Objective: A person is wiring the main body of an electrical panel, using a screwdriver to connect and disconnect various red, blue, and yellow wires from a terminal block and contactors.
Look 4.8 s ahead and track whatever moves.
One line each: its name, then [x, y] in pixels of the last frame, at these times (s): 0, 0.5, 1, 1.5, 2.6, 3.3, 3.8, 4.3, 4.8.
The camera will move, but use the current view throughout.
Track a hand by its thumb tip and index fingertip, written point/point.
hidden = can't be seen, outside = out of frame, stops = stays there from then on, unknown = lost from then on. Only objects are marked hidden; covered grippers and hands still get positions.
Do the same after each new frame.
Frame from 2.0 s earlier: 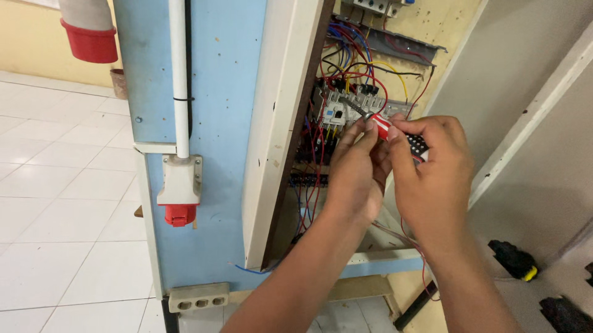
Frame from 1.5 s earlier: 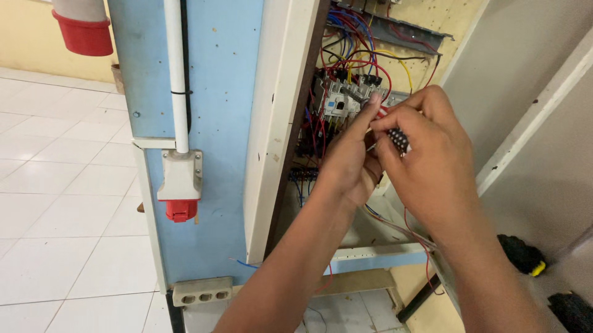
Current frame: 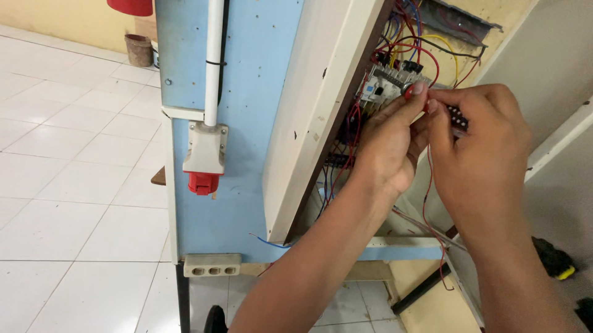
screwdriver with stars-and-stripes handle: [419, 96] [420, 97] [410, 102] [417, 98] [420, 99] [425, 112] [432, 189] [409, 197] [405, 198]
bunch of short yellow, black and red wires: [431, 46] [431, 46] [431, 46] [431, 46] [431, 46] [431, 46] [440, 48] [413, 17] [413, 35]
left hand: [424, 88]/[424, 91] [416, 94]/[420, 94] [403, 76]/[408, 93] [414, 75]/[418, 95] [406, 84]/[421, 101] [411, 107]/[427, 114] [382, 68]/[384, 48] [397, 12]/[392, 15] [352, 46]/[361, 40]
right hand: [439, 107]/[434, 94] [421, 122]/[412, 98] [409, 120]/[403, 91] [436, 129]/[430, 93] [428, 114]/[444, 79] [436, 126]/[445, 114] [437, 209]/[434, 191] [420, 214]/[413, 200] [417, 213]/[412, 202]

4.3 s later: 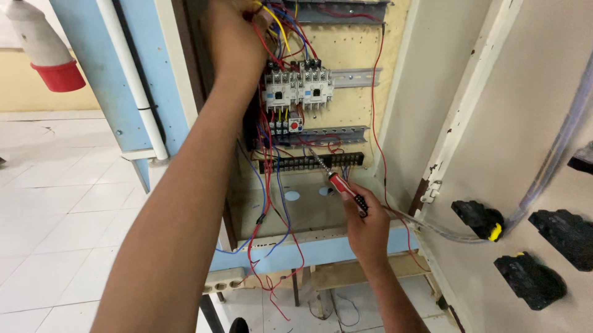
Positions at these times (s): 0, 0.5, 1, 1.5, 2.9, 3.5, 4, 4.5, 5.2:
screwdriver with stars-and-stripes handle: [338, 182] [333, 184] [362, 178] [360, 176] [326, 70] outside outside outside outside
bunch of short yellow, black and red wires: [273, 23] [284, 37] [326, 199] [328, 203] [334, 205] [298, 202] stops
left hand: [269, 21]/[259, 27] [241, 61]/[249, 53] [298, 191]/[314, 169] [312, 219]/[312, 187] [330, 207]/[335, 188] outside outside outside outside
right hand: [346, 197]/[347, 184] [343, 196]/[345, 186] [372, 193]/[369, 185] [371, 188]/[366, 183] [338, 97]/[350, 89] outside [328, 1]/outside outside outside

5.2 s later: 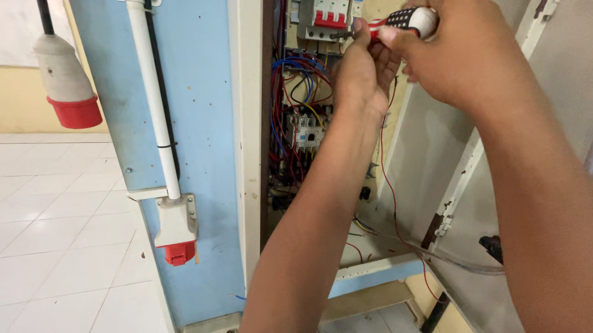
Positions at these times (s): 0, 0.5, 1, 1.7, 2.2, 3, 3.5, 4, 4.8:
screwdriver with stars-and-stripes handle: [378, 30] [371, 25] [371, 32] [374, 34] [374, 27] [366, 27] [370, 29] [368, 33] hidden
left hand: [364, 20]/[379, 28] [360, 13]/[379, 29] [358, 16]/[377, 33] [356, 31]/[370, 30] [359, 26]/[374, 29] [348, 18]/[373, 31] [353, 22]/[380, 30] [381, 81]/[402, 84] [258, 220]/[228, 182]
right hand: [385, 31]/[393, 29] [400, 45]/[372, 43] [391, 47]/[374, 25] [390, 15]/[392, 15] unknown

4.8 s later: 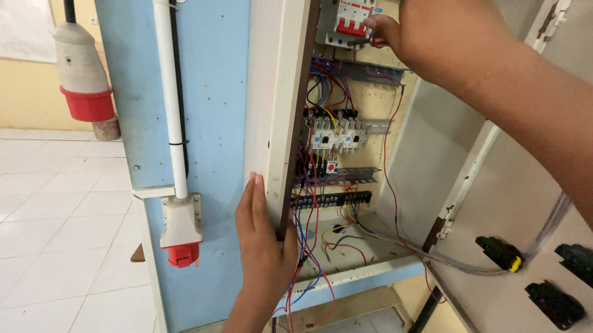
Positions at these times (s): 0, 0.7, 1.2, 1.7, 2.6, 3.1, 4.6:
screwdriver with stars-and-stripes handle: hidden hidden hidden [371, 38] [386, 34] stops
left hand: [284, 219]/[259, 180] [285, 220]/[258, 182] [285, 224]/[259, 182] [330, 242]/[323, 234] [376, 33]/[384, 37] [372, 17]/[402, 37] [369, 19]/[379, 27]

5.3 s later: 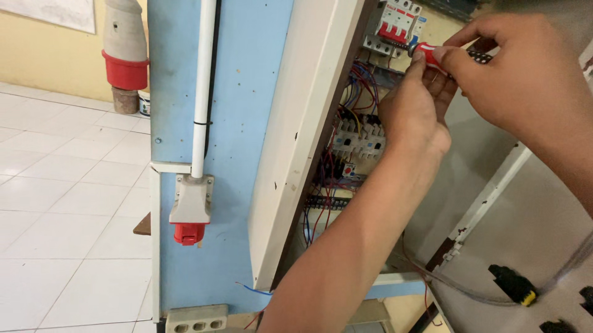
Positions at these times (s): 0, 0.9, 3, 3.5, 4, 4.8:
screwdriver with stars-and-stripes handle: [428, 54] [425, 45] [416, 43] [416, 45] [416, 46] [405, 212]
left hand: [423, 52]/[428, 52] [413, 44]/[418, 44] [419, 39]/[419, 43] [419, 44]/[426, 45] [403, 44]/[416, 47] [388, 72]/[362, 75]
right hand: [447, 47]/[447, 55] [431, 29]/[438, 46] [425, 45]/[418, 44] [450, 58]/[440, 40] [428, 54]/[449, 29] [386, 219]/[384, 210]

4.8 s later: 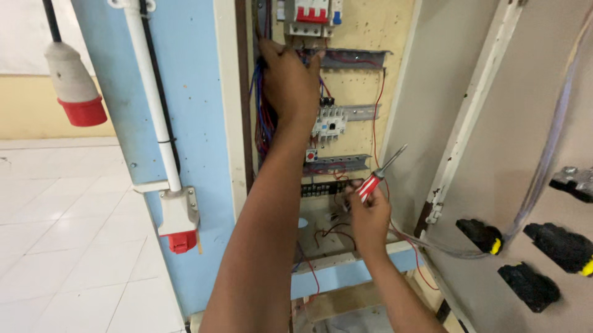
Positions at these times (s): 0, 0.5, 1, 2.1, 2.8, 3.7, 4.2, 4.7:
screwdriver with stars-and-stripes handle: [372, 182] [369, 192] [369, 193] [327, 61] [399, 87] [437, 215] [394, 197] [382, 198]
short yellow wire: hidden [321, 61] [321, 61] hidden [379, 67] [415, 174] [368, 192] [360, 204]
short black wire: hidden hidden hidden [297, 109] hidden hidden [355, 206] [333, 211]
left hand: [319, 51]/[298, 60] [313, 53]/[299, 60] [297, 81]/[303, 50] [281, 80]/[276, 82] [285, 89]/[279, 86] [286, 93]/[272, 90] [325, 171]/[327, 162] [338, 239]/[321, 232]
right hand: [355, 192]/[353, 185] [355, 207]/[358, 216] [356, 209]/[354, 213] [323, 71]/[328, 64] [371, 80]/[374, 71] [408, 189]/[408, 183] [370, 195]/[368, 185] [362, 208]/[363, 195]

